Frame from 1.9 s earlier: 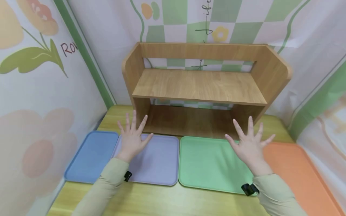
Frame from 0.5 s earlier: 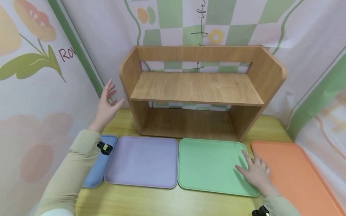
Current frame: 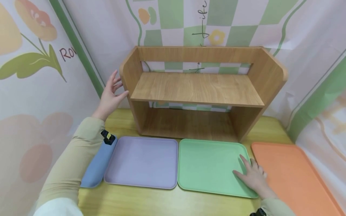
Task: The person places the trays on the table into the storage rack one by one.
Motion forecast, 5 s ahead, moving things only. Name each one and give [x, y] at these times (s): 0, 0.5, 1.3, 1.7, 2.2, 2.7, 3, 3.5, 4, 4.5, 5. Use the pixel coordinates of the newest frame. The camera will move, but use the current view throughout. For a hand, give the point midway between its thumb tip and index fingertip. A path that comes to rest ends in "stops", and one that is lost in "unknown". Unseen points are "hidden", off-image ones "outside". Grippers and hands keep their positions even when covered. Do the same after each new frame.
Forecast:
green plastic tray: [215, 166] [215, 166] [216, 166] [217, 165] [218, 164] [220, 165] [220, 163] [221, 160] [217, 155] [201, 150] [187, 139]
right hand: [244, 162] [244, 163] [246, 163] [246, 159] [253, 158] [261, 157] [261, 155] [264, 152] [263, 148] [250, 138] [239, 123]

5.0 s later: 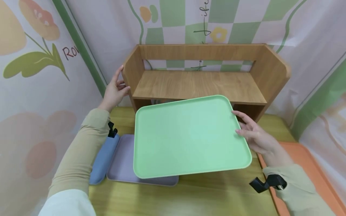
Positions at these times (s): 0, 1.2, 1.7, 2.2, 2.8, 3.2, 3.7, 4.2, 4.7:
green plastic tray: [188, 137] [191, 98] [188, 94] [182, 93] [181, 93] [181, 94] [179, 98] [172, 97] [166, 92]
right hand: [241, 121] [237, 104] [228, 101] [217, 102] [232, 96] [230, 98] [228, 106] [213, 111] [202, 108]

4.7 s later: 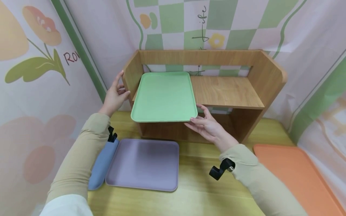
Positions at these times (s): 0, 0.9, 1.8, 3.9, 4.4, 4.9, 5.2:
right hand: [200, 111] [194, 107] [210, 122] [316, 174] [312, 185] [309, 188] [302, 185]

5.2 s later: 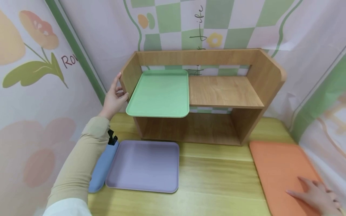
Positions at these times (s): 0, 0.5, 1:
orange plastic tray: [289, 178] [281, 175] [281, 175]
right hand: [303, 184] [291, 177] [298, 181]

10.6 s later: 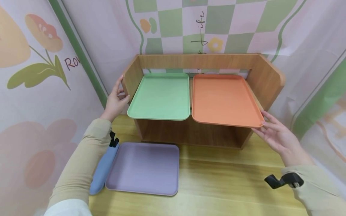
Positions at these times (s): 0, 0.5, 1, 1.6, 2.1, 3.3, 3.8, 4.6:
right hand: [268, 117] [267, 116] [267, 115] [268, 115] [272, 119] [212, 149] [198, 155] [186, 163]

